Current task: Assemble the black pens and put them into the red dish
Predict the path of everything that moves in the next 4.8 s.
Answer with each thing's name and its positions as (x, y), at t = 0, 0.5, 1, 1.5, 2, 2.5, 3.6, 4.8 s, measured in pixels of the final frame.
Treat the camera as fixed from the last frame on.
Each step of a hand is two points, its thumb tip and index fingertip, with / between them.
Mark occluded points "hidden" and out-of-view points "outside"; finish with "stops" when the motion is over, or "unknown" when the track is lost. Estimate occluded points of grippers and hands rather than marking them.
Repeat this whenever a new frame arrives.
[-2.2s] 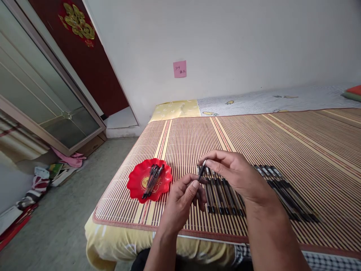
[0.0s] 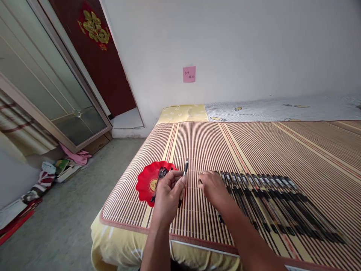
black pen: (184, 178) (193, 180) (198, 182) (195, 178) (158, 176) (159, 177) (157, 177) hidden
clear and black pen cap: hidden (216, 158) (205, 168) (199, 168) hidden hidden hidden hidden
left hand: (187, 175)/(186, 176) (194, 180)/(194, 180) (200, 183)/(200, 183) (195, 181)/(194, 183) (156, 177)/(155, 177) (156, 182)/(154, 180) (156, 182)/(155, 177) (170, 173)/(170, 171)
right hand: (204, 183)/(200, 186) (217, 156)/(213, 153) (205, 168)/(202, 169) (201, 170)/(199, 167) (209, 166)/(205, 164) (216, 163)/(212, 161) (215, 163)/(211, 161) (218, 182)/(216, 186)

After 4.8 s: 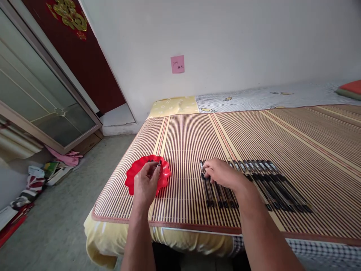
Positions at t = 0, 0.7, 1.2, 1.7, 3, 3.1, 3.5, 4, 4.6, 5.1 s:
black pen: (206, 190) (198, 194) (190, 183) hidden hidden hidden (189, 176) (171, 171) (164, 162) (167, 161)
thin pen refill: hidden hidden hidden hidden hidden hidden hidden (188, 171) (183, 162) (186, 162)
left hand: (158, 167)/(158, 164) (194, 186)/(191, 185) (187, 188)/(188, 181) unknown
right hand: (205, 171)/(203, 175) (205, 172)/(203, 177) (216, 169)/(212, 172) outside (224, 267)/outside (221, 270)/outside (211, 265)/outside (207, 168)/(204, 171) (203, 176)/(196, 180) (196, 169)/(193, 169)

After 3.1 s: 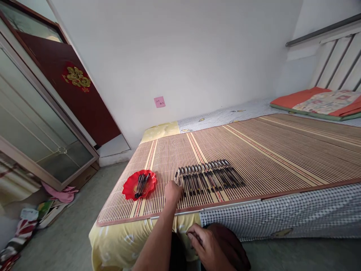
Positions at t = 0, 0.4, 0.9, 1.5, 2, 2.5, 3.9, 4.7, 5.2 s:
black pen: hidden (167, 177) (155, 175) (151, 170) (152, 169) (155, 168) (164, 169) (169, 170) (170, 170)
thin pen refill: hidden hidden (166, 174) (162, 168) (164, 168) (167, 167) (172, 159) (179, 153) (178, 155)
left hand: (181, 187)/(179, 188) (176, 182)/(174, 186) (166, 173)/(165, 179) (162, 170)/(163, 169) (162, 169)/(165, 170) (165, 170)/(166, 170) (162, 167)/(172, 171) (170, 170)/(174, 170) (171, 171)/(174, 170)
right hand: (189, 234)/(189, 243) (183, 233)/(184, 240) (183, 173)/(181, 175) (181, 179)/(177, 184) (175, 173)/(173, 174) (171, 161)/(168, 160) (175, 151)/(176, 153) (184, 145)/(184, 145) (183, 145)/(183, 145)

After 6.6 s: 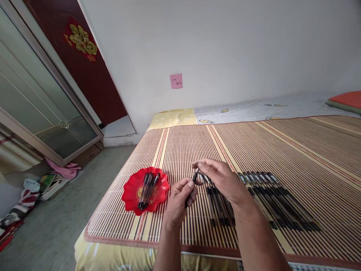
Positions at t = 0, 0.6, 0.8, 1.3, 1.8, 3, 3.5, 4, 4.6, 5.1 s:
black pen: (191, 187) (193, 189) (192, 187) (190, 188) (190, 188) (175, 179) (175, 181) (188, 181) stops
clear and black pen cap: hidden hidden hidden hidden hidden (194, 182) (196, 167) (198, 161) (202, 160) (198, 165)
left hand: (193, 180)/(199, 186) (195, 181)/(201, 186) (194, 181)/(200, 186) (193, 180)/(199, 185) (194, 181)/(199, 184) (184, 175)/(183, 178) (184, 175)/(189, 179) (192, 178)/(197, 182) stops
right hand: (196, 166)/(193, 169) (195, 169)/(195, 172) (196, 166)/(193, 169) (195, 167)/(191, 168) (194, 168)/(191, 169) (199, 178)/(197, 185) (194, 171)/(193, 171) (198, 162)/(197, 160) (202, 160)/(201, 159) (198, 165)/(197, 163)

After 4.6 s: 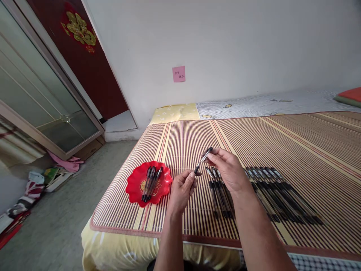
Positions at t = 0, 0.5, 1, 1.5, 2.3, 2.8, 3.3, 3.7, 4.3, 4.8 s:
black pen: (195, 172) (196, 172) (197, 174) (197, 176) (149, 176) (149, 174) (149, 175) (150, 175) (148, 182) (148, 182)
clear and black pen cap: (206, 154) (202, 158) (200, 165) (199, 165) hidden hidden hidden hidden hidden hidden
black pen: (214, 200) (214, 200) (214, 200) (214, 200) (214, 200) (214, 200) (214, 200) (214, 200) (216, 198) (204, 190)
left hand: (196, 172)/(201, 177) (197, 172)/(202, 178) (200, 176)/(197, 179) (200, 177)/(199, 179) (149, 179)/(148, 178) (157, 181)/(154, 180) (152, 179)/(150, 180) (158, 175)/(155, 174) (214, 194)/(206, 179) (203, 195)/(201, 181)
right hand: (206, 154)/(205, 153) (202, 158)/(201, 157) (200, 160)/(195, 155) (199, 161)/(193, 160) (201, 160)/(197, 157) (209, 154)/(206, 155) (208, 155)/(204, 156) (217, 149)/(212, 150) (249, 139)/(243, 141) (249, 137)/(242, 142)

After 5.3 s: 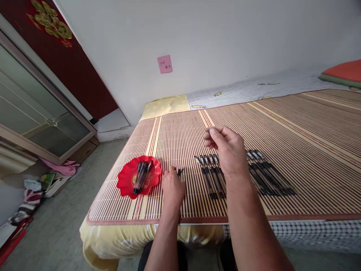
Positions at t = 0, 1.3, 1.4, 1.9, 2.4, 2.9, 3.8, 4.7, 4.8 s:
black pen: (179, 175) (173, 172) (171, 171) (163, 171) (169, 174) (172, 171) (175, 168) (173, 173) (173, 173)
thin pen refill: hidden (186, 166) (183, 163) (177, 162) (184, 154) (190, 146) (180, 155) hidden hidden
left hand: (176, 180)/(176, 170) (182, 171)/(180, 176) (182, 168)/(180, 172) (178, 167)/(176, 170) (171, 164)/(183, 165) (175, 165)/(185, 164) (178, 166)/(178, 169) (176, 169)/(187, 175) (177, 170)/(187, 177)
right hand: (209, 129)/(205, 131) (199, 135)/(196, 137) (194, 139)/(191, 141) (178, 152)/(177, 155) (191, 138)/(190, 139) (199, 131)/(198, 132) (183, 144)/(181, 145) (177, 155)/(179, 156) (178, 152)/(177, 153)

